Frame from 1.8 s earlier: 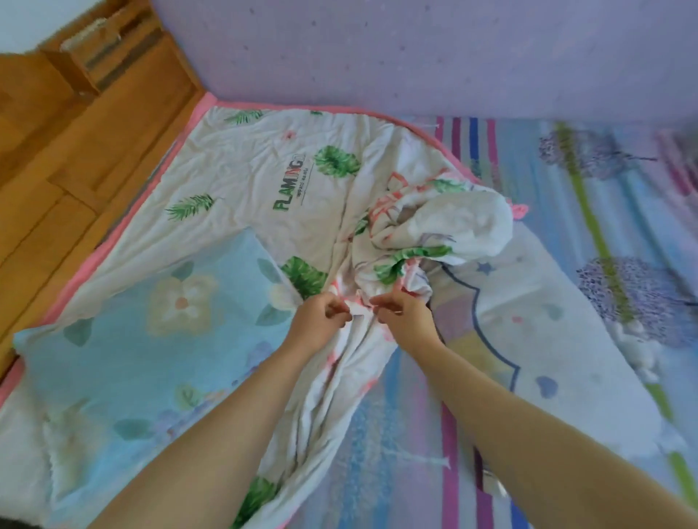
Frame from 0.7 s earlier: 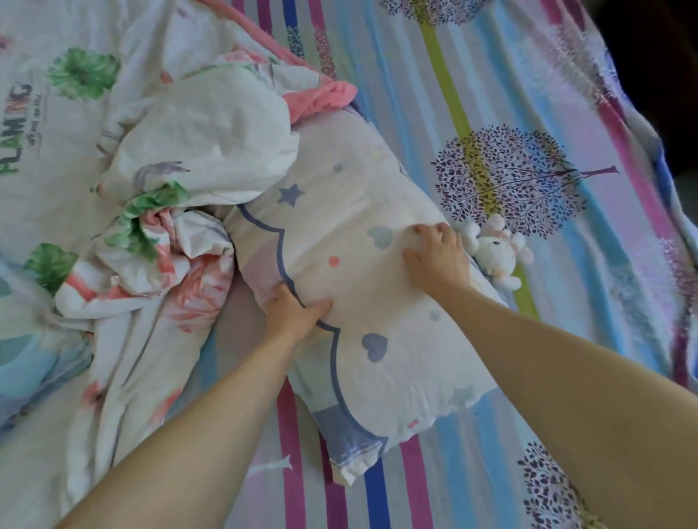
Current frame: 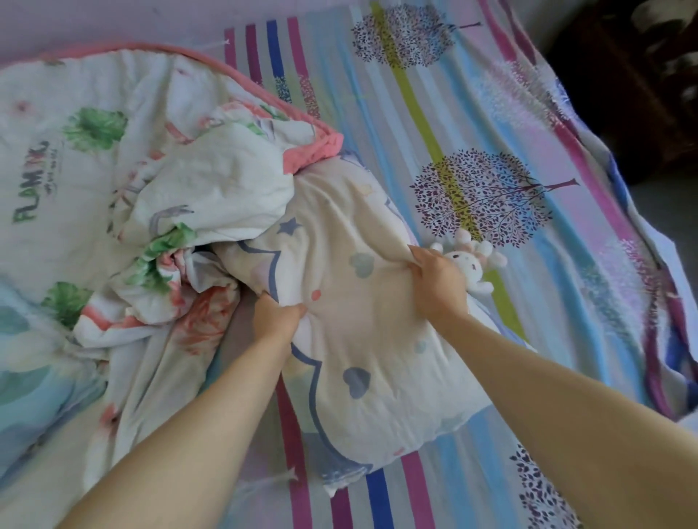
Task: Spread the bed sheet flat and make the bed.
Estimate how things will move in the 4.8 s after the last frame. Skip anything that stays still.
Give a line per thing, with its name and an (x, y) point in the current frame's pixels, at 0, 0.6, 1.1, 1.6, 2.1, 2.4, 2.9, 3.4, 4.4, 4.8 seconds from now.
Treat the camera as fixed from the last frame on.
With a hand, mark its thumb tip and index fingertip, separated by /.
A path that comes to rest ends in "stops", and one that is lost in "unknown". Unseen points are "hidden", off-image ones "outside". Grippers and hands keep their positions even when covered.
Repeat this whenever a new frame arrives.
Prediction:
white pillow with hearts and stars: (360, 316) (409, 379) (397, 344) (164, 349) outside outside outside outside stops
small white plush bunny: (469, 264) (469, 264) (469, 264) (469, 264) (469, 264) (469, 264) (469, 264) (469, 264) (460, 274) (423, 305)
left hand: (303, 304)/(280, 299) (317, 309)/(290, 286) (233, 272)/(208, 234) outside outside outside outside (65, 403)/(57, 354) (421, 299)/(425, 269) (437, 314)/(404, 275)
right hand: (417, 260)/(409, 247) (538, 295)/(513, 279) (635, 237)/(604, 175) (153, 257)/(128, 218) outside outside outside (124, 380)/(120, 352) (453, 293)/(481, 250) (442, 292)/(439, 294)

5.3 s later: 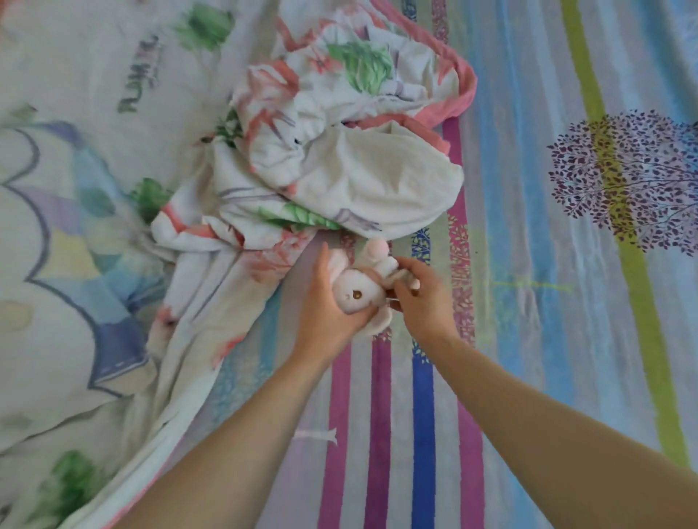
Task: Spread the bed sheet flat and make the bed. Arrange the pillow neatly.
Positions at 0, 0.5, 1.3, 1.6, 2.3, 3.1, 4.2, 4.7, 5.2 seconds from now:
small white plush bunny: (365, 286) (143, 254) (118, 213) (118, 213) hidden hidden hidden hidden hidden
striped bed sheet with tree print: (502, 284) (502, 284) (502, 284) (502, 284) (502, 284) (478, 311) (555, 312) (593, 318) (641, 337)
left hand: (384, 307)/(336, 247) (137, 254)/(114, 250) (189, 298)/(190, 286) (270, 324)/(275, 314) (517, 478)/(520, 442) (527, 434)/(533, 393) outside outside outside
right hand: (399, 284)/(387, 262) (208, 280)/(184, 227) (248, 305)/(225, 287) (332, 340)/(313, 311) outside/(594, 475) (551, 437)/(559, 396) outside outside outside

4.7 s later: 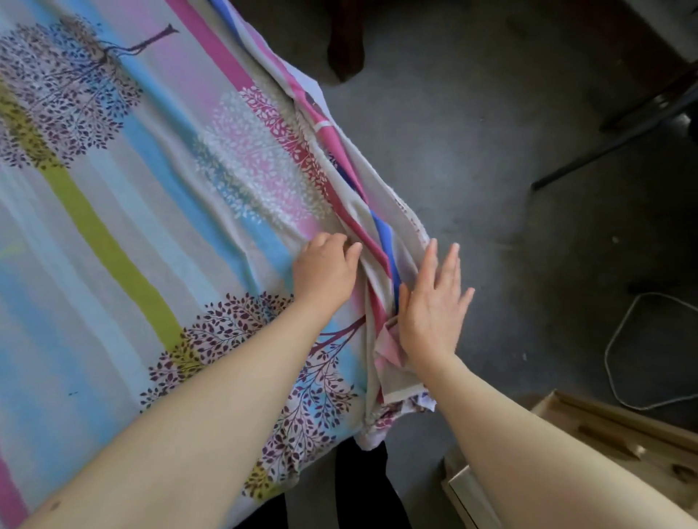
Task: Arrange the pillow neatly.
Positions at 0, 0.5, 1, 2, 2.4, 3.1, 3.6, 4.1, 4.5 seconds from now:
striped bed sheet with tree print: (153, 240) (184, 231) (215, 231) (144, 249) (138, 258) (135, 233) (126, 231) (120, 245) (123, 249)
left hand: (356, 240)/(342, 238) (409, 237)/(405, 249) (407, 248)/(436, 236) (165, 309)/(167, 283) (255, 263)/(263, 236) (268, 209)/(283, 190) (230, 196)/(228, 154) (219, 169)/(231, 138) (221, 179)/(230, 137)
right hand: (406, 281)/(435, 242) (467, 289)/(459, 275) (484, 285)/(486, 236) (201, 352)/(194, 305) (280, 276)/(289, 239) (330, 206)/(337, 180) (269, 158)/(269, 136) (279, 121)/(268, 123) (290, 115)/(273, 117)

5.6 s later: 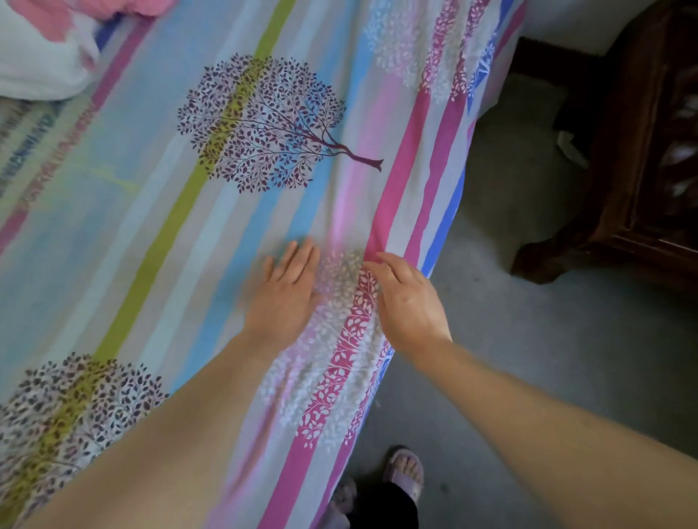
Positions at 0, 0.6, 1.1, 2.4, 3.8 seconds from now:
striped bed sheet with tree print: (207, 229) (223, 177) (282, 126) (336, 26) outside
left hand: (316, 293)/(312, 253) (333, 196)/(324, 166) (414, 181)/(423, 159) (428, 52)/(418, 26) outside
right hand: (389, 292)/(371, 258) (351, 205)/(347, 178) (458, 126)/(468, 113) (488, 54)/(488, 67) outside

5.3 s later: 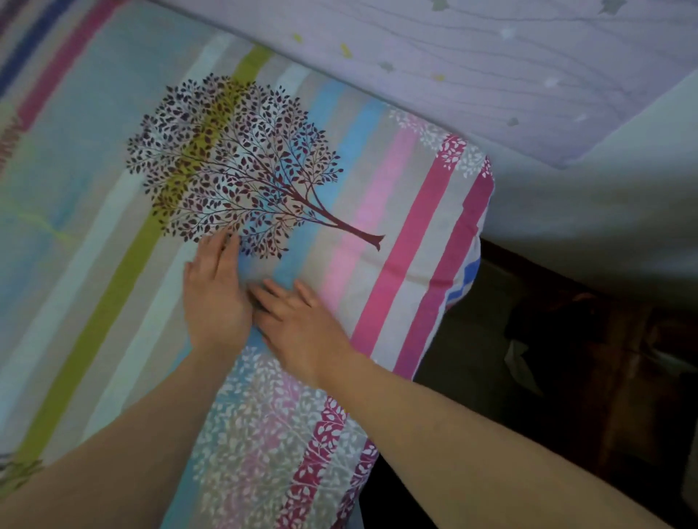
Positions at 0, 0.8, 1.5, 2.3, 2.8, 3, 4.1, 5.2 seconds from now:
striped bed sheet with tree print: (196, 240) (222, 233) (221, 219) (220, 225) (203, 328) stops
left hand: (232, 284)/(230, 239) (423, 202)/(431, 162) (447, 195)/(466, 163) (432, 216)/(444, 180) (269, 233)/(285, 222) (160, 258)/(174, 247) outside outside
right hand: (270, 330)/(253, 304) (438, 184)/(437, 155) (484, 191)/(487, 175) (509, 185)/(512, 188) (347, 209)/(331, 196) (229, 229)/(214, 222) outside (14, 123)/outside

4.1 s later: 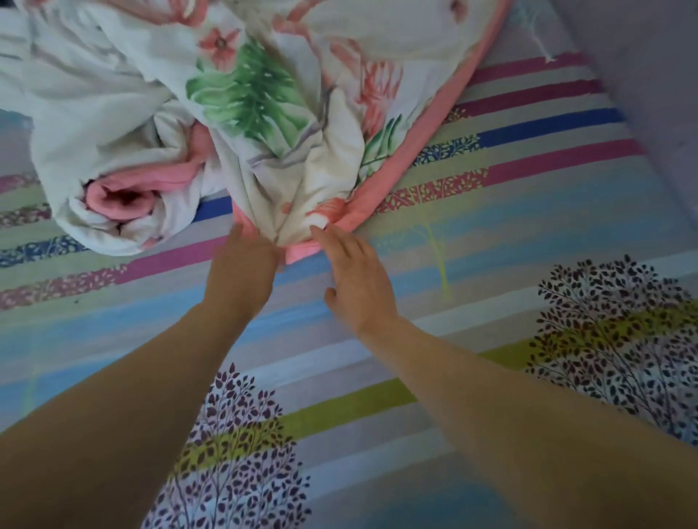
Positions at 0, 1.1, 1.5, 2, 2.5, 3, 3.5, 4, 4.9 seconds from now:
flamingo-print blanket with pink trim: (240, 104) (358, 72) (447, 120) (542, 162) (559, 189) (434, 193) (395, 208) (401, 200) hidden
left hand: (255, 262)/(272, 262) (481, 330)/(458, 326) (543, 361)/(539, 340) outside outside (384, 454)/(413, 399) (369, 337)/(398, 282) (388, 286)/(405, 254) outside
right hand: (335, 288)/(317, 227) (652, 309)/(613, 280) outside outside outside (537, 497)/(506, 485) (495, 364)/(482, 315) (496, 362)/(481, 336) outside

